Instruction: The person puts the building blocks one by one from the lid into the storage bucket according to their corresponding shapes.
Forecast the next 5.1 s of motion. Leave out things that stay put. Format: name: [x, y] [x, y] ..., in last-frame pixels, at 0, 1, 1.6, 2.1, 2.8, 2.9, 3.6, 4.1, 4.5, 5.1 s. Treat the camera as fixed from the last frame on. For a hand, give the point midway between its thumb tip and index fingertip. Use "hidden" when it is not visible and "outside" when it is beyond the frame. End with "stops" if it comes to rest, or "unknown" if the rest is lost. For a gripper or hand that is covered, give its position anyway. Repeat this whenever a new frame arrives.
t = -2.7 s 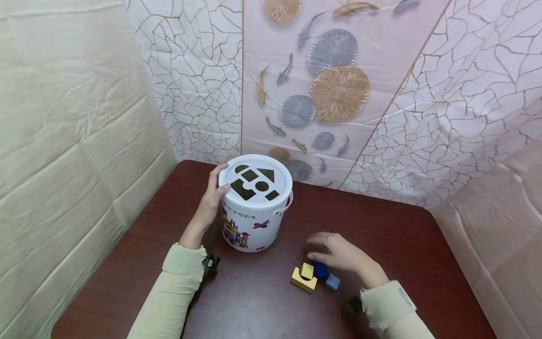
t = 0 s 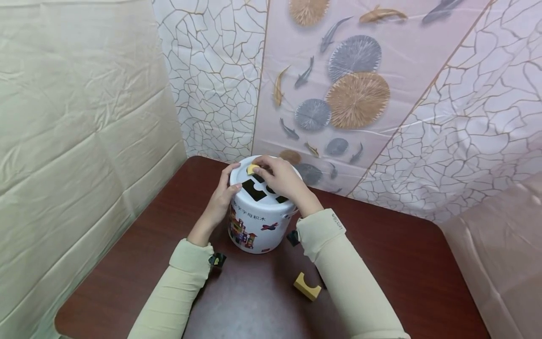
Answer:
yellow arch block: [307, 287] [307, 287] [307, 287] [307, 287] [302, 282] [302, 282] [295, 261] [255, 182] stops
right hand: [259, 167] [258, 169] [266, 174] [312, 206] [310, 286] [310, 287] [300, 263] [260, 185] [258, 189] [258, 190]

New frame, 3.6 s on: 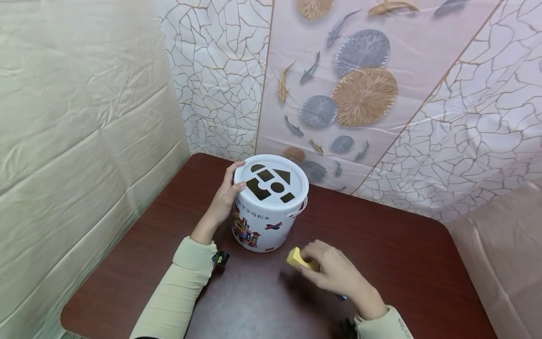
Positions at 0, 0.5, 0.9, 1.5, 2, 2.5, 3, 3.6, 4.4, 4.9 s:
yellow arch block: [299, 260] [259, 181] [259, 184] [256, 182] [255, 185] [254, 185] hidden hidden hidden hidden
dark blue cylinder block: [330, 274] [330, 274] [330, 274] [330, 274] [330, 274] [330, 274] [330, 274] [330, 274] [307, 239] [280, 172]
right hand: [304, 263] [265, 183] [262, 187] [262, 189] [262, 188] [261, 190] [261, 181] [324, 196] [308, 237] [280, 168]

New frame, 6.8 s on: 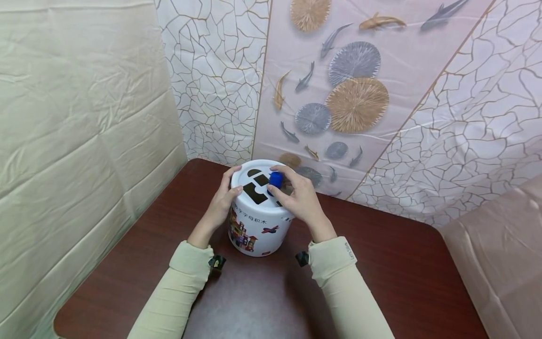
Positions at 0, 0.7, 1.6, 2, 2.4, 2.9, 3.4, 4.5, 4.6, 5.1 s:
light blue cube block: [338, 295] [338, 295] [334, 298] [316, 232] [280, 173] [267, 175] [279, 183] [286, 197] [284, 199] hidden
right hand: [275, 178] [320, 205] [333, 297] [316, 236] [283, 174] [270, 174] [280, 182] [289, 196] [288, 198] [287, 201]

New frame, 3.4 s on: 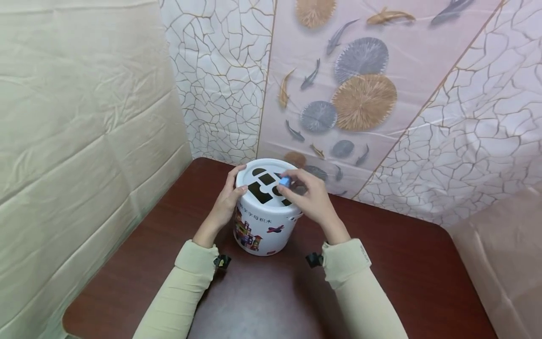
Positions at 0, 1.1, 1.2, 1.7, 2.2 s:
light blue cube block: [285, 183] [292, 197] [290, 199] hidden hidden
right hand: [285, 181] [294, 195] [293, 197] [293, 201] [327, 242]

